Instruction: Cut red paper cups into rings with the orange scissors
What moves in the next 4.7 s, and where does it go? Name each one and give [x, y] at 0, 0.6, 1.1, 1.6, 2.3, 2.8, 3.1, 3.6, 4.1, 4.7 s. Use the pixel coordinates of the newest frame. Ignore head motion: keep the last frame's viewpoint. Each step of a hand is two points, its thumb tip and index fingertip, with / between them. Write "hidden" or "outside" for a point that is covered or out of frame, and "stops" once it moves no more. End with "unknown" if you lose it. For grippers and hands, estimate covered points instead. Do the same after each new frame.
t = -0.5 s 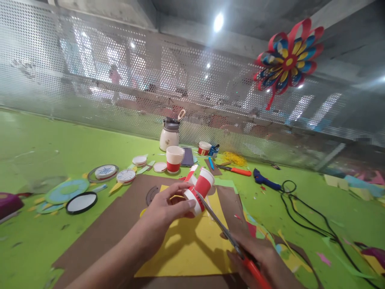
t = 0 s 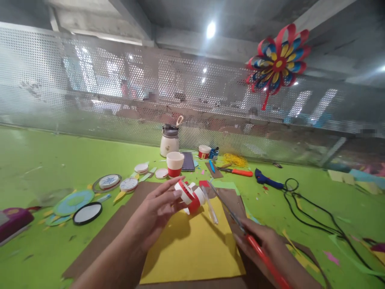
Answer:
large scissors with orange and yellow handles: [242, 228] [228, 188] [187, 174] [202, 134] [211, 140] [228, 208] [217, 239] stops
red and white paper cup base: [184, 192] [157, 171] [142, 165] [184, 197] [189, 202] [179, 188] [181, 190] [190, 201] [189, 199] [188, 198]
red and white paper cup upper ring: [197, 200] [185, 190] [185, 187] [207, 140] [201, 144] [205, 144] [205, 144] [202, 146] [203, 147] [205, 148]
left hand: [183, 190]/[185, 179] [153, 172]/[154, 165] [136, 164]/[137, 162] [185, 193]/[185, 188] [189, 196]/[189, 191] [178, 186]/[178, 181] [179, 186]/[179, 182] [189, 195]/[189, 194] stops
right hand: [235, 236]/[225, 224] [215, 186]/[214, 180] [180, 175]/[180, 167] [199, 138]/[199, 132] [208, 142]/[208, 138] [224, 214]/[221, 206] [221, 226]/[221, 219] [200, 147]/[201, 143] [201, 146]/[202, 142] [204, 170]/[205, 166]

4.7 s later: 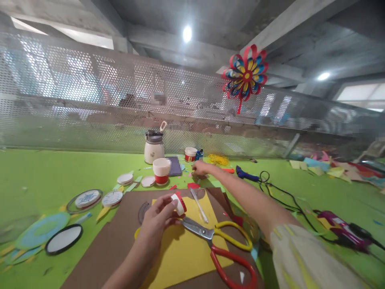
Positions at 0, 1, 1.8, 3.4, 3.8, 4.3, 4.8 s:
large scissors with orange and yellow handles: [209, 234] [209, 234] [213, 236] [227, 222] [224, 223] [218, 227] [220, 227]
red and white paper cup base: [179, 203] [181, 206] [167, 189] [181, 196] [178, 197] [184, 201] [187, 203]
left hand: [181, 199]/[178, 197] [180, 199]/[180, 198] [165, 188]/[164, 179] [176, 193]/[181, 189] [181, 199]/[175, 186] [188, 202]/[183, 192] [191, 203]/[184, 194]
right hand: [192, 174]/[192, 170] [190, 140]/[191, 137] [229, 260]/[216, 235] [223, 234]/[218, 220] [216, 233]/[212, 221] [208, 239]/[207, 230] [211, 241]/[207, 229]

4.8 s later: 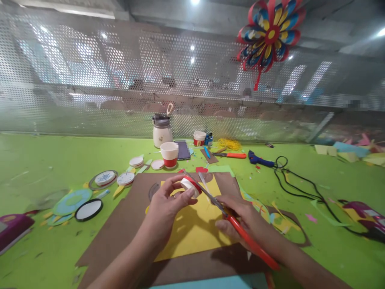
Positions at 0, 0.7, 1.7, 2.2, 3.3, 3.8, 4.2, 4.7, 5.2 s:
red and white paper cup base: [191, 186] [191, 188] [190, 186] [185, 184] [188, 188] [188, 187] [185, 181] stops
left hand: [194, 187]/[188, 178] [195, 187]/[191, 180] [191, 184]/[186, 181] [190, 184]/[179, 179] [190, 185]/[181, 171] [188, 182]/[193, 176] [189, 184]/[185, 172] [191, 185]/[186, 172] [188, 183]/[185, 173]
right hand: [214, 222]/[211, 211] [216, 222]/[210, 211] [216, 223]/[219, 223] [214, 225]/[214, 218] [214, 222]/[212, 217] [212, 225]/[212, 216] [216, 220]/[213, 204] [216, 230]/[214, 203] [218, 230]/[216, 200]

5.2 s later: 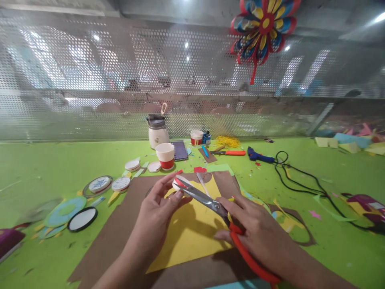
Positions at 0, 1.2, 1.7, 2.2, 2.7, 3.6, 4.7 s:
large scissors with orange and yellow handles: [223, 212] [230, 218] stops
right hand: [217, 234]/[215, 203] [222, 239]/[217, 210] [221, 241]/[219, 211] [221, 242]/[220, 208] [224, 242]/[221, 206] [224, 240]/[220, 207] [227, 239]/[222, 210]

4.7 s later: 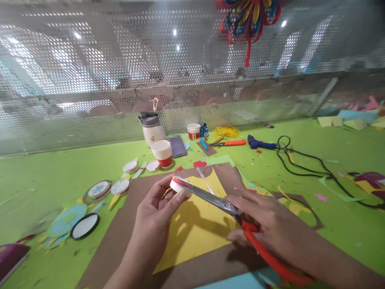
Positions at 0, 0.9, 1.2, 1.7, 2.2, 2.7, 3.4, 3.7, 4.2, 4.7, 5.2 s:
large scissors with orange and yellow handles: [235, 211] [235, 212] [235, 213] [236, 213] [236, 213] [236, 213] [236, 214] [236, 213] [236, 212] [236, 214] [241, 196]
right hand: [231, 233]/[224, 204] [229, 236]/[223, 203] [229, 237]/[223, 204] [230, 236]/[224, 205] [230, 237]/[224, 205] [230, 240]/[224, 205] [232, 236]/[224, 206] [230, 237]/[225, 205] [232, 237]/[224, 207] [230, 234]/[223, 208] [233, 207]/[230, 197]

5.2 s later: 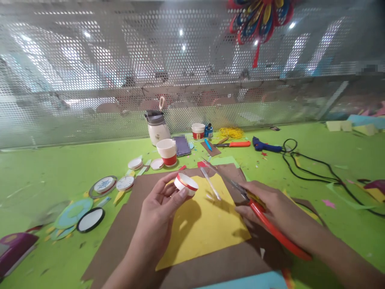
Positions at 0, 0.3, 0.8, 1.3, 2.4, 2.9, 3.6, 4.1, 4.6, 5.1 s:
large scissors with orange and yellow handles: [247, 197] [239, 212] [241, 218] [241, 218] [244, 221] [242, 218] stops
right hand: [238, 208]/[235, 197] [233, 234]/[228, 211] [236, 238]/[228, 213] [238, 240]/[227, 210] [241, 237]/[229, 213] [241, 238]/[229, 210] [238, 239]/[231, 209] stops

